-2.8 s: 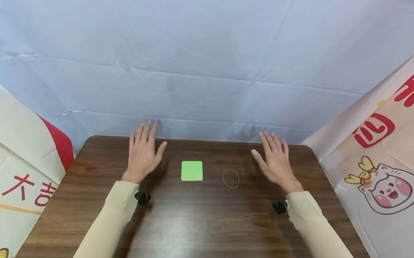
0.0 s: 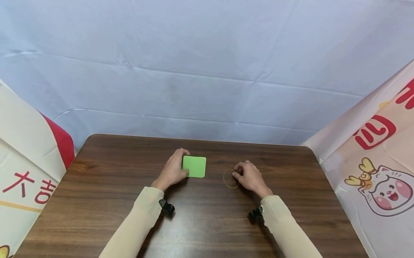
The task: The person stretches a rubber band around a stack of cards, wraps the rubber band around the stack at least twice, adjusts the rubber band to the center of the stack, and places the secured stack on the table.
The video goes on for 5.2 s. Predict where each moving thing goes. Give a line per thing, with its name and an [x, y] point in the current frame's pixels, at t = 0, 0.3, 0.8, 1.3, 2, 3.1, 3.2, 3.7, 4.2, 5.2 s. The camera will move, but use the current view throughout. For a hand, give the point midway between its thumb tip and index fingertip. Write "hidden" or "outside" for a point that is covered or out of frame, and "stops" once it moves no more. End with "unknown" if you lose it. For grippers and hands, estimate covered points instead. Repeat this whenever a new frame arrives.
stack of green square cards: [194, 167] [195, 167] [194, 169] [195, 169] [195, 169] [193, 159] [194, 158] [198, 160] [206, 169] [203, 155]
thin yellow rubber band: [232, 179] [232, 179] [231, 179] [230, 180] [231, 181] [241, 164] [240, 161] [227, 167] [220, 171] [211, 171]
left hand: [193, 162] [195, 165] [193, 167] [194, 168] [195, 169] [193, 158] [193, 157] [198, 159] [207, 165] [202, 154]
right hand: [238, 172] [238, 172] [239, 174] [239, 174] [237, 179] [243, 158] [242, 157] [227, 166] [221, 170] [213, 189]

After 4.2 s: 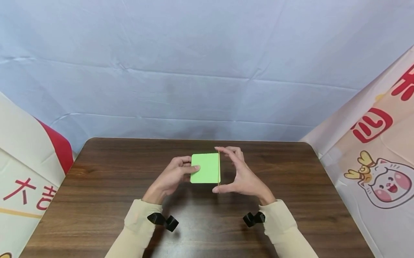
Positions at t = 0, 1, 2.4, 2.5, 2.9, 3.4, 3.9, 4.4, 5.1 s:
stack of green square cards: [205, 168] [201, 154] [193, 144] [193, 143] [196, 155] [211, 175] [215, 177] [214, 173] [211, 170]
thin yellow rubber band: [219, 170] [210, 171] [209, 154] [209, 155] [211, 167] [220, 178] [222, 178] [221, 175] [219, 170]
left hand: [206, 165] [200, 154] [193, 145] [192, 145] [195, 152] [207, 172] [211, 178] [210, 173] [210, 170]
right hand: [219, 169] [213, 188] [225, 165] [225, 165] [228, 170] [231, 168] [224, 166] [230, 157] [227, 162]

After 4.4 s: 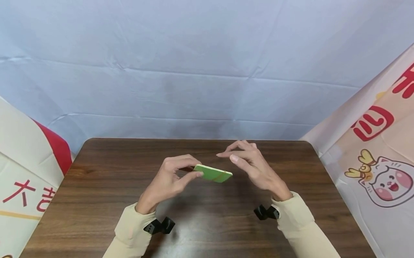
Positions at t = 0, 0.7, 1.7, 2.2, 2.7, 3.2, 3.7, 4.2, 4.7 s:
stack of green square cards: [213, 173] [210, 171] [208, 166] [209, 165] [212, 166] stops
thin yellow rubber band: [220, 176] [218, 171] [214, 167] [215, 166] [216, 168] [216, 166] [217, 168] stops
left hand: [209, 173] [209, 170] [203, 158] [204, 157] [208, 157] [207, 157] [209, 159] stops
right hand: [229, 157] [226, 162] [219, 156] [218, 155] [216, 157] [221, 156] [219, 158] [218, 160] [216, 159]

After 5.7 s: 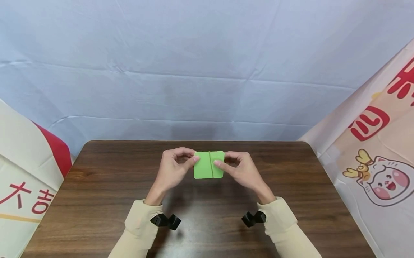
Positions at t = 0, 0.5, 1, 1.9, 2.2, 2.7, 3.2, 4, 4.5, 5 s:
stack of green square cards: [209, 165] [207, 160] [208, 156] [211, 153] [210, 153] [212, 154] [206, 154] [205, 161] [204, 167] [200, 173]
thin yellow rubber band: [211, 165] [209, 160] [210, 156] [211, 153] [210, 153] [212, 154] [206, 154] [205, 161] [204, 167] [199, 173]
left hand: [203, 157] [200, 152] [204, 164] [206, 161] [206, 161] [207, 161] [203, 163] [201, 160] [200, 169] [198, 175]
right hand: [220, 162] [220, 170] [220, 166] [213, 167] [212, 167] [212, 168] [218, 163] [217, 163] [215, 170] [210, 174]

